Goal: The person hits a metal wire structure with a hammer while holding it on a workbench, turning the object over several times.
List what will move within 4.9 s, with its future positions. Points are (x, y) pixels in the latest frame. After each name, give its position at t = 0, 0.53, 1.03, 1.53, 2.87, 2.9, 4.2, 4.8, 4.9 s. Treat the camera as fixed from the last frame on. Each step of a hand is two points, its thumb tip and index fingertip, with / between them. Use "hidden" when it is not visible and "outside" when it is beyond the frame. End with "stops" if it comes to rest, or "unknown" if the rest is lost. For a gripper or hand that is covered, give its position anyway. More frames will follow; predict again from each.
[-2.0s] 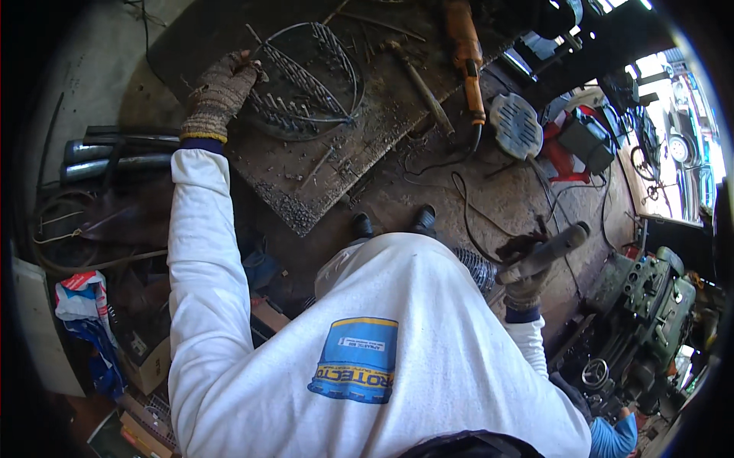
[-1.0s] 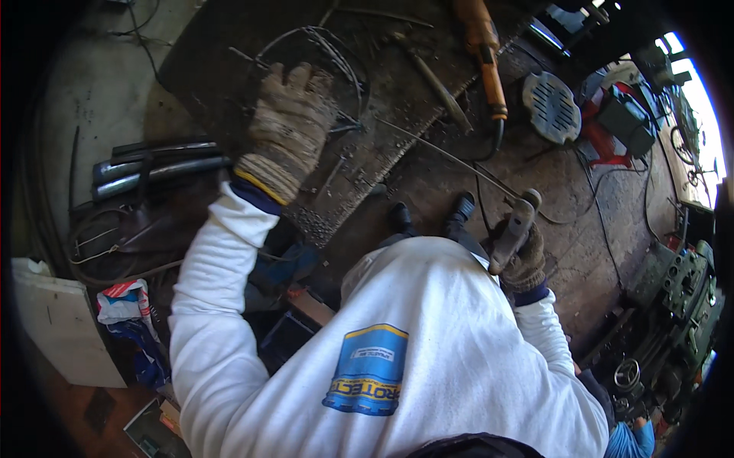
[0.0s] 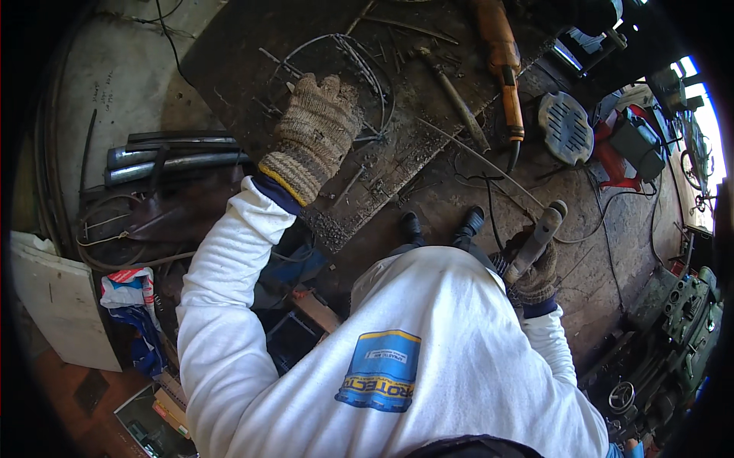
metal-handled hammer: (452, 95) (452, 95) (452, 95) (452, 95) (452, 95) (452, 95) (441, 68) (375, 4) (293, 11)
welding electrode holder with rod: (536, 242) (544, 240) (545, 239) (550, 237) (595, 134) (591, 130) hidden hidden hidden
left hand: (343, 128)/(348, 111) (258, 79)/(257, 74) (269, 79)/(265, 78) (272, 79)/(266, 76) (252, 157)/(238, 151) (253, 163)/(239, 159) (370, 153)/(351, 138) (338, 158)/(320, 165) (333, 158)/(317, 168)
right hand: (510, 262)/(521, 227) (522, 251)/(526, 231) (524, 255)/(528, 227) (525, 254)/(531, 227) (586, 145)/(597, 142) (582, 140)/(592, 137) (454, 105)/(449, 74) (407, 45)/(395, 21) (344, 39)/(310, 11)

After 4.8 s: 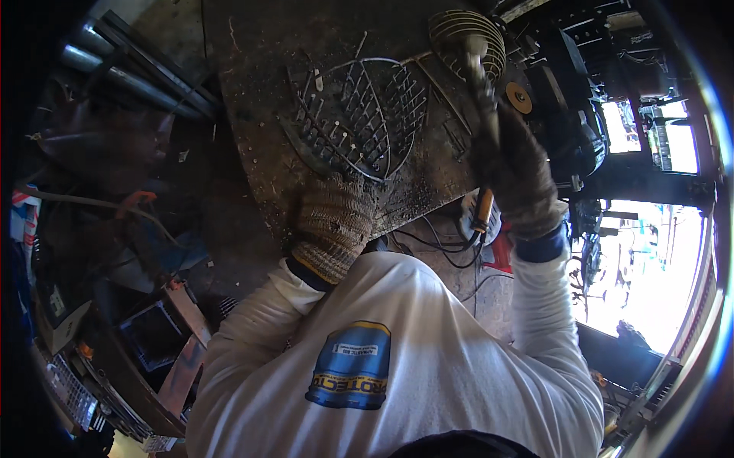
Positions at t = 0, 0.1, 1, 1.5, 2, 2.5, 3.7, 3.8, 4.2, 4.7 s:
metal-handled hammer: (483, 89) (457, 50) (381, 35) (379, 38) (362, 51) (346, 65) (409, 54) (407, 61) (476, 52) (453, 129)
left hand: (335, 180)/(317, 178) (332, 178)/(312, 180) (326, 171)/(312, 172) (279, 116)/(261, 106) (286, 114)/(267, 106) (280, 116)/(261, 110) (275, 116)/(256, 110) (279, 119)/(259, 110) (271, 114)/(255, 107) (277, 106)/(275, 86)
right hand: (480, 138)/(477, 108) (468, 110)/(465, 63) (440, 58)/(421, 37) (437, 58)/(410, 25) (420, 62)/(398, 28) (432, 72)/(401, 36) (446, 94)/(427, 54) (451, 85)/(427, 48) (464, 88)/(472, 35) (448, 154)/(461, 133)

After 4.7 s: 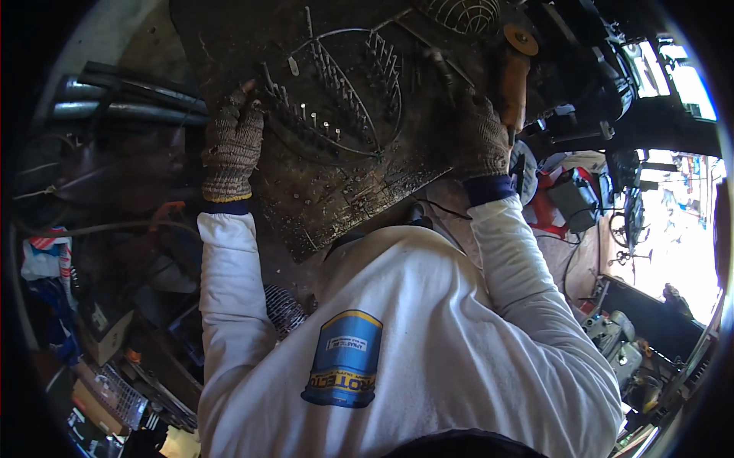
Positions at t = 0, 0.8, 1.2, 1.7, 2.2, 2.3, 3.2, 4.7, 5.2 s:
metal-handled hammer: (448, 85) (447, 107) (447, 107) (443, 98) (447, 82) (442, 56) (361, 48) (470, 73) (458, 118)
left hand: (257, 103)/(252, 84) (255, 97)/(250, 89) (257, 99)/(250, 86) (358, 183)/(354, 153) (374, 162)/(357, 137) (368, 155)/(343, 140) (366, 149)/(330, 149) (357, 148)/(327, 153) (252, 111)/(240, 92)
right hand: (449, 114)/(459, 88) (366, 154)/(370, 140) (368, 155)/(372, 142) (445, 118)/(459, 104) (452, 108)/(462, 95) (456, 95)/(466, 56) (402, 55)/(386, 11) (475, 88)/(467, 77) (396, 149)/(400, 130)

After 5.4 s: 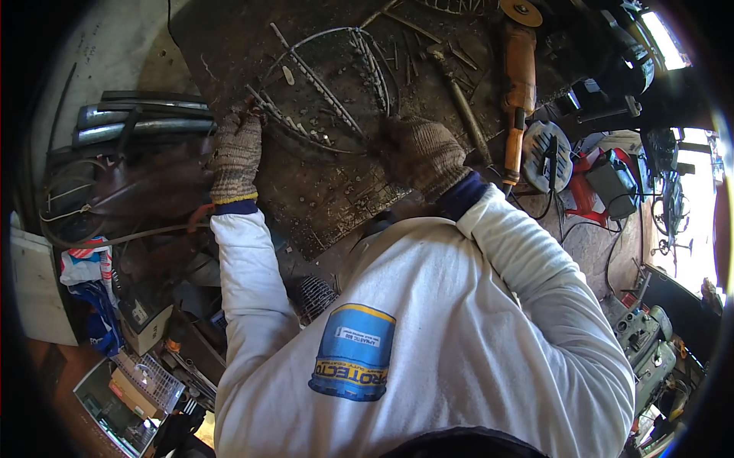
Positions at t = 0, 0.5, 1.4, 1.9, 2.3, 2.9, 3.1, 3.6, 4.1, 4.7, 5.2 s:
metal-handled hammer: (462, 104) (462, 104) (462, 104) (462, 104) (462, 104) (456, 92) (454, 88) (438, 118) (403, 134) (422, 133) (358, 177)
left hand: (253, 110)/(249, 102) (247, 102)/(250, 96) (255, 103)/(251, 99) (257, 106)/(249, 100) (257, 110)/(250, 97) (376, 186)/(367, 164) (372, 173)/(357, 145) (351, 159)/(340, 139) (364, 158)/(340, 142) (362, 163)/(331, 154) (353, 160)/(321, 159)
right hand: (377, 147)/(384, 136) (375, 135)/(380, 127) (379, 139)/(384, 130) (379, 138)/(384, 132) (376, 138)/(384, 132) (454, 112)/(470, 87) (457, 108)/(465, 92) (448, 156)/(434, 140) (420, 168)/(403, 162) (426, 175)/(413, 160) (412, 184)/(388, 180)

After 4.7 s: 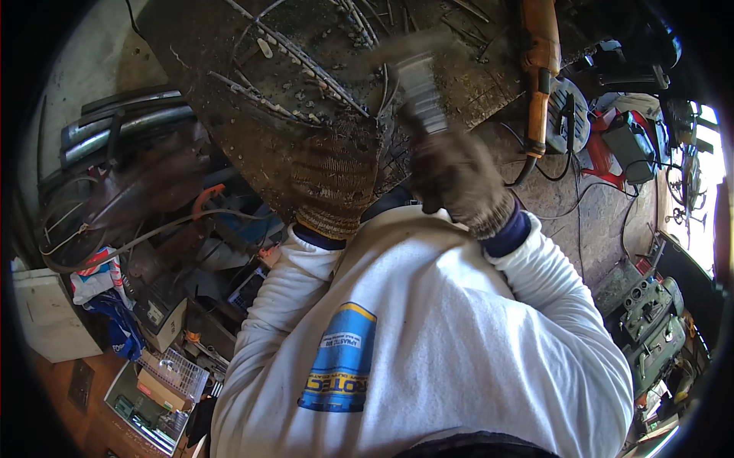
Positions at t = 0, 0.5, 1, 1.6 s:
metal-handled hammer: (424, 101) (354, 156) (402, 99) (441, 80)
right hand: (434, 153)/(417, 132) (418, 158)/(390, 156) (435, 123)/(403, 128) (440, 128)/(416, 121)

